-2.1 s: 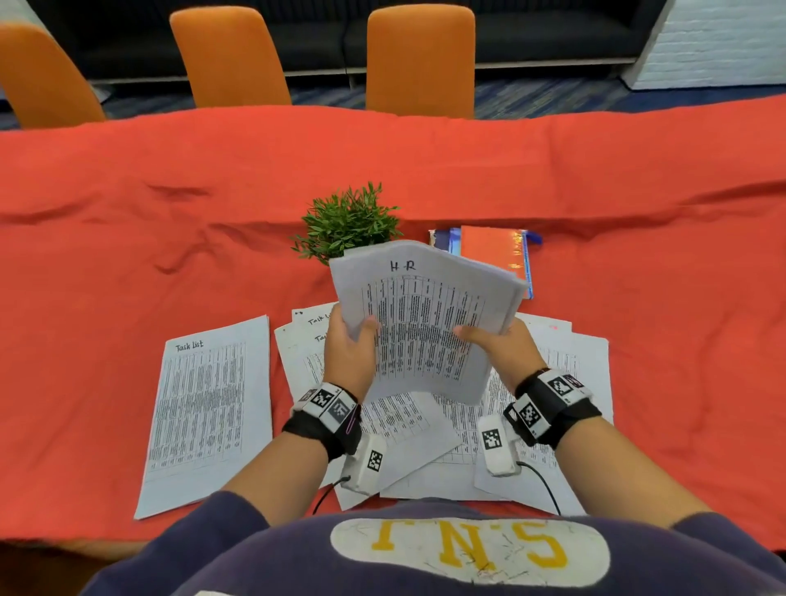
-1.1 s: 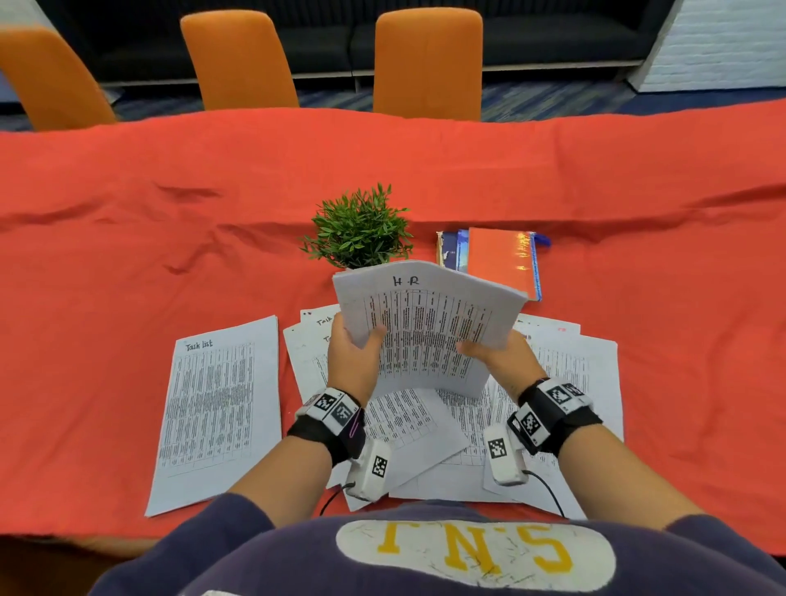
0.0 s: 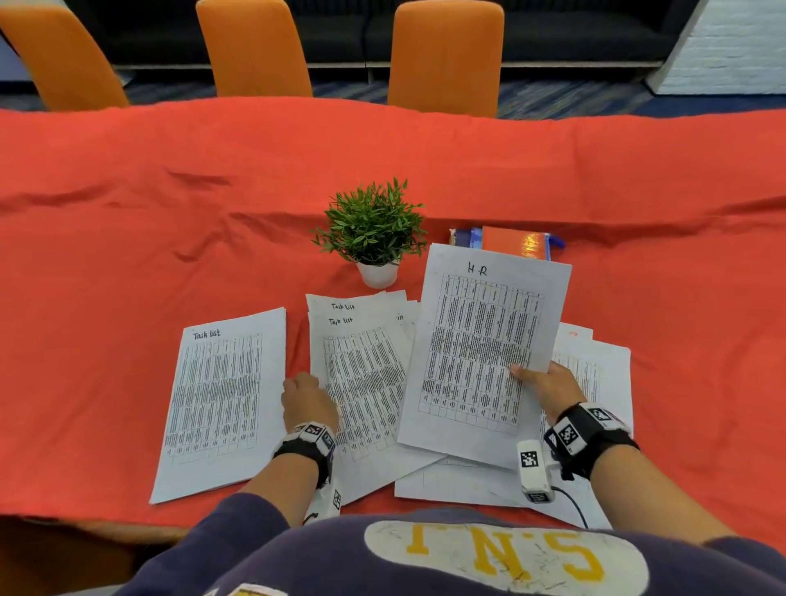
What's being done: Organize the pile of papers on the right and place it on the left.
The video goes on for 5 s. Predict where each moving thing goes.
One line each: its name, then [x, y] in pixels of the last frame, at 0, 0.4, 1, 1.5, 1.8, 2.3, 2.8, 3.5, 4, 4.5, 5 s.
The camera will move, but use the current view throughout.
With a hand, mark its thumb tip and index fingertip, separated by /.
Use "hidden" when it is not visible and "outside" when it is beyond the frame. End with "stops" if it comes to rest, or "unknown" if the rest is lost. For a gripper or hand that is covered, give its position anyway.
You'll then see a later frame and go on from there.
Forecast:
stack of printed papers: [483, 354] [497, 364] [481, 360] [462, 328] [461, 322] [445, 313] [450, 260] [440, 357] [451, 358] [452, 359] [428, 314]
Task list sheets: [366, 391] [368, 370] [446, 374] hidden hidden hidden hidden hidden hidden hidden hidden
left hand: [317, 393]/[317, 386] [307, 355]/[316, 346] [379, 335]/[380, 342] [396, 317]/[396, 307] [397, 317]/[394, 296] [393, 292]/[391, 277] [390, 284]/[385, 273] [367, 359]/[360, 343] [389, 352]/[375, 342] [381, 344]/[373, 332] [376, 289]/[369, 291]
right hand: [508, 365]/[513, 364] [527, 371]/[530, 365] [513, 358]/[501, 346] [495, 338]/[501, 313] [483, 333]/[489, 315] [484, 350]/[484, 334] [513, 329]/[514, 312] [508, 371]/[511, 354] [513, 375]/[512, 356] [527, 350]/[542, 326] [462, 293]/[461, 303]

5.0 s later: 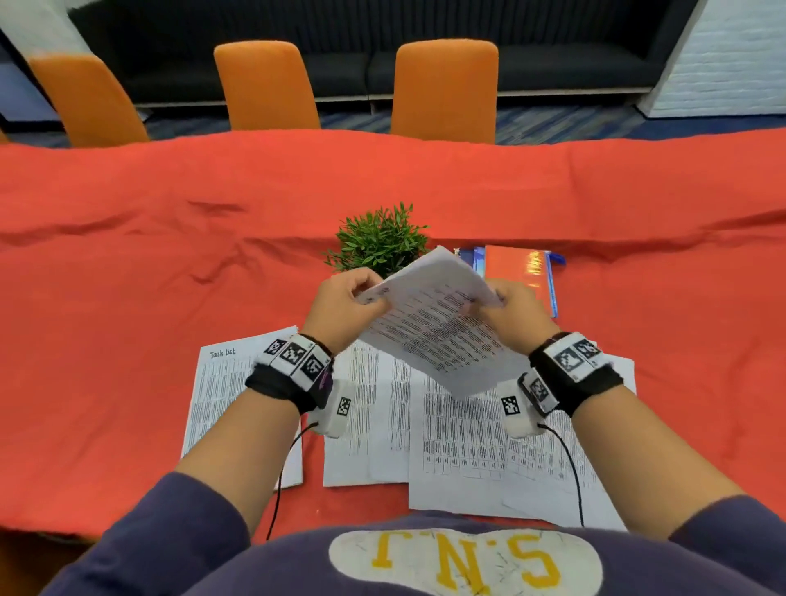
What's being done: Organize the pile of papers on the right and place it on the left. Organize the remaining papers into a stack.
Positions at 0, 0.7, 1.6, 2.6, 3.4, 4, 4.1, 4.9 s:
stack of printed papers: [438, 322] [399, 338] [288, 338] [255, 414] [240, 408] stops
stack of printed papers: hidden hidden [386, 361] [390, 381] [356, 368] [408, 320] [422, 349] [464, 416]
Admin sheets: [571, 442] [571, 442] [571, 442] [571, 442] [571, 442] [583, 425] [585, 425] [572, 429]
left hand: [388, 303]/[382, 304] [348, 323]/[343, 309] [226, 345]/[229, 343] [198, 422]/[181, 418] [349, 360]/[349, 366] [368, 318]/[373, 306] [383, 343]/[383, 333] [430, 406]/[413, 388]
right hand: [468, 306]/[468, 314] [427, 347]/[431, 335] [331, 348]/[334, 344] [343, 383]/[357, 372] [338, 384]/[339, 388] [492, 421]/[524, 398] [510, 420]/[525, 398] [599, 446]/[649, 432]

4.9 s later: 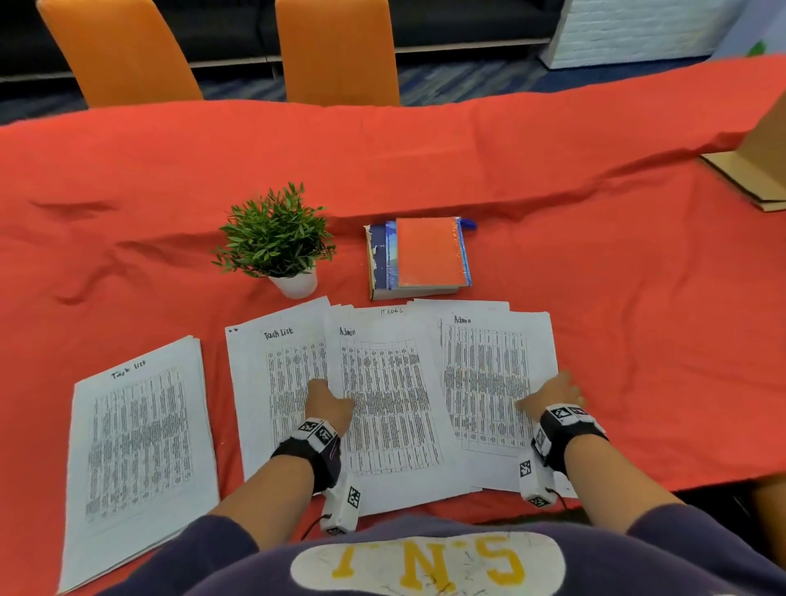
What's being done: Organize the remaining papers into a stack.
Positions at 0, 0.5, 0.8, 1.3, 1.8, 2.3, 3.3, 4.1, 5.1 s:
stack of printed papers: [387, 406] [335, 359] [338, 357] [365, 362] [311, 391] [318, 395] [382, 360] [480, 339] [460, 348]
Admin sheets: [497, 391] [508, 354] [445, 330] hidden hidden hidden hidden hidden hidden
IT Log sheets: hidden [432, 392] [432, 392] [432, 392] [460, 383] [456, 378] [382, 356] hidden hidden
IT Logs and Admin sheets: hidden hidden hidden hidden [387, 394] [387, 394] [387, 394] [387, 394] [363, 395]
left hand: [350, 402]/[332, 386] [297, 355]/[293, 345] [314, 348]/[308, 327] [325, 352]/[321, 345] [266, 392]/[257, 376] [277, 393]/[264, 376] [309, 331]/[336, 339] [365, 414]/[329, 396] [324, 381]/[322, 385]
right hand: [519, 406]/[560, 383] [556, 354]/[552, 342] [488, 327]/[482, 316] [417, 349]/[429, 341] [480, 398]/[517, 374] [507, 379]/[493, 377] [428, 348]/[430, 334] [505, 357]/[509, 348] [486, 358]/[488, 348]

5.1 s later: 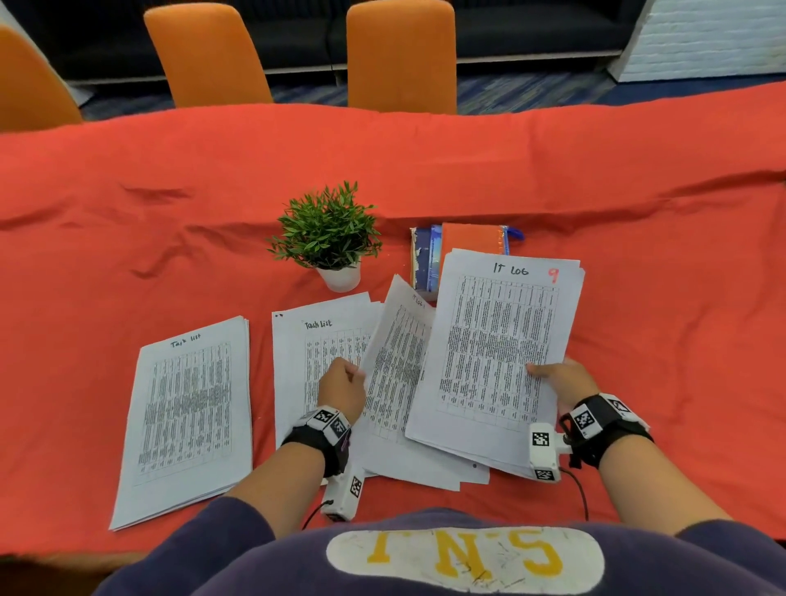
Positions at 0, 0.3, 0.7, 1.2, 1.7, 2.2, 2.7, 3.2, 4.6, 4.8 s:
stack of printed papers: [495, 356] [499, 359] [480, 356] [477, 350] [476, 341] [506, 360] [519, 361] [535, 333] [444, 363] [446, 364]
IT Logs and Admin sheets: [399, 375] [397, 390] [397, 368] [386, 361] [388, 337] hidden hidden hidden hidden hidden
Task list sheet with punched holes: hidden hidden hidden hidden hidden [408, 384] [408, 354] [417, 315] hidden hidden
left hand: [358, 372]/[356, 375] [365, 391]/[362, 385] [370, 376]/[373, 367] [367, 368]/[366, 360] [407, 363]/[405, 360] [386, 390]/[373, 374] [369, 354]/[374, 357] [365, 323]/[370, 314] [302, 397]/[299, 392] [305, 387]/[306, 389]
right hand: [522, 369]/[525, 359] [525, 370]/[531, 360] [513, 369]/[510, 357] [509, 358]/[512, 343] [508, 355]/[509, 342] [544, 363]/[544, 349] [561, 358]/[561, 343] [535, 343]/[537, 324] [486, 370]/[486, 348] [487, 372]/[490, 349]

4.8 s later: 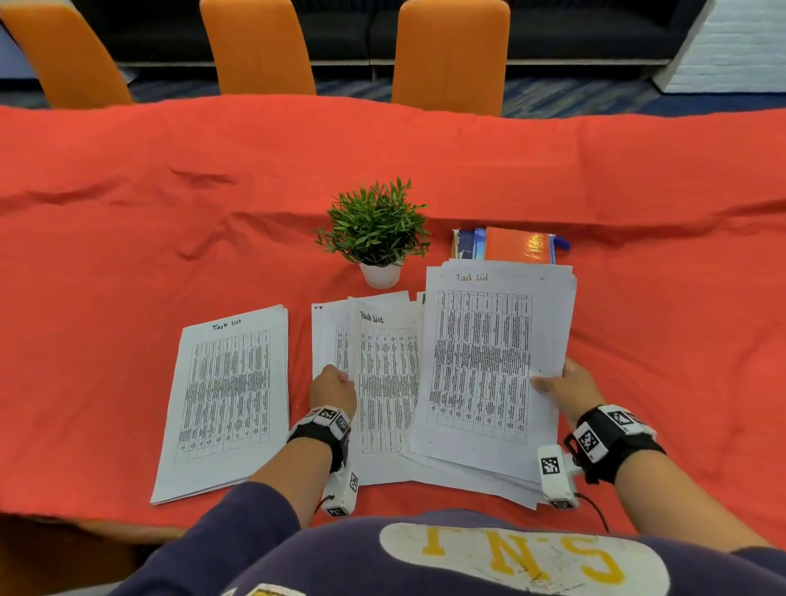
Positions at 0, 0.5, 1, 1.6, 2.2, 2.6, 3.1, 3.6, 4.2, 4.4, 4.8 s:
stack of printed papers: [489, 371] [498, 366] [520, 306] [462, 319] [459, 323] [512, 332] [510, 360] [532, 364] [492, 366] [460, 373] [461, 378]
Task list sheets: [387, 391] [385, 388] [415, 408] [415, 408] [415, 408] [397, 390] [403, 388] [417, 347] [468, 358] [466, 372] hidden
left hand: [345, 381]/[345, 383] [338, 382]/[333, 375] [397, 316]/[392, 312] [415, 311]/[396, 279] [394, 343]/[393, 329] [363, 402]/[342, 383] [360, 397]/[360, 403] [343, 335]/[358, 333] [392, 355]/[383, 326] [397, 368]/[400, 348] [401, 371]/[399, 353]
right hand: [533, 383]/[536, 359] [543, 380]/[546, 357] [563, 332]/[564, 310] [499, 334]/[503, 309] [496, 343]/[495, 334] [536, 350]/[539, 342] [536, 372]/[541, 366] [559, 377]/[567, 368] [533, 378]/[530, 367] [525, 378]/[515, 372] [498, 380]/[496, 367]

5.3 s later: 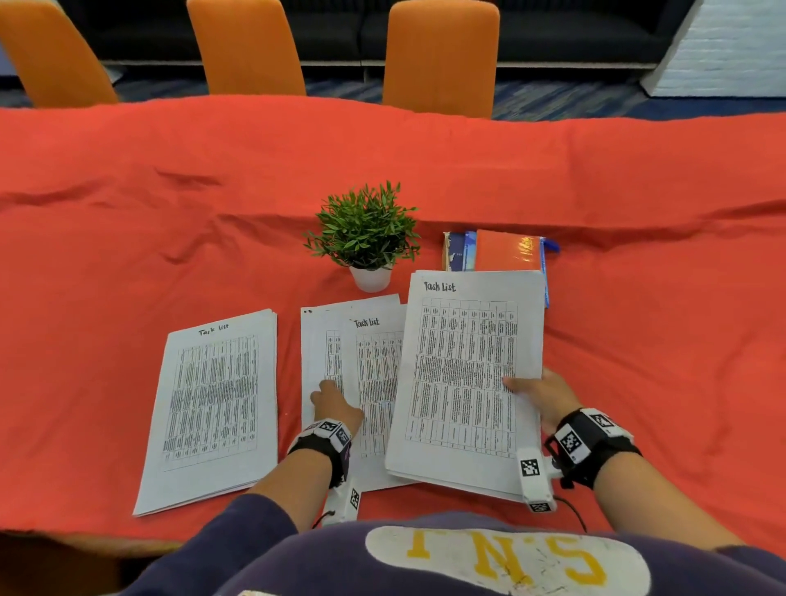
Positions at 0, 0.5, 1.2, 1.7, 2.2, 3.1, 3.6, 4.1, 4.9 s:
stack of printed papers: [467, 381] [470, 381] [508, 380] [538, 359] [454, 367] [444, 336] [437, 338] [427, 277] [432, 372]
Task list sheets: [359, 387] [361, 390] [370, 354] [438, 312] [465, 366] hidden hidden hidden hidden
left hand: [359, 414]/[335, 388] [321, 403]/[317, 395] [311, 356]/[329, 352] [355, 309]/[351, 297] [396, 364]/[393, 353] [384, 321]/[379, 295] [378, 293]/[377, 278] [346, 280]/[336, 258] [359, 359]/[352, 344]
right hand: [503, 384]/[504, 369] [506, 385]/[507, 371] [547, 379]/[548, 365] [558, 362]/[559, 349] [525, 336]/[501, 348] [479, 334]/[489, 312] [488, 349]/[491, 327] [499, 343]/[495, 317] [499, 390]/[504, 370]

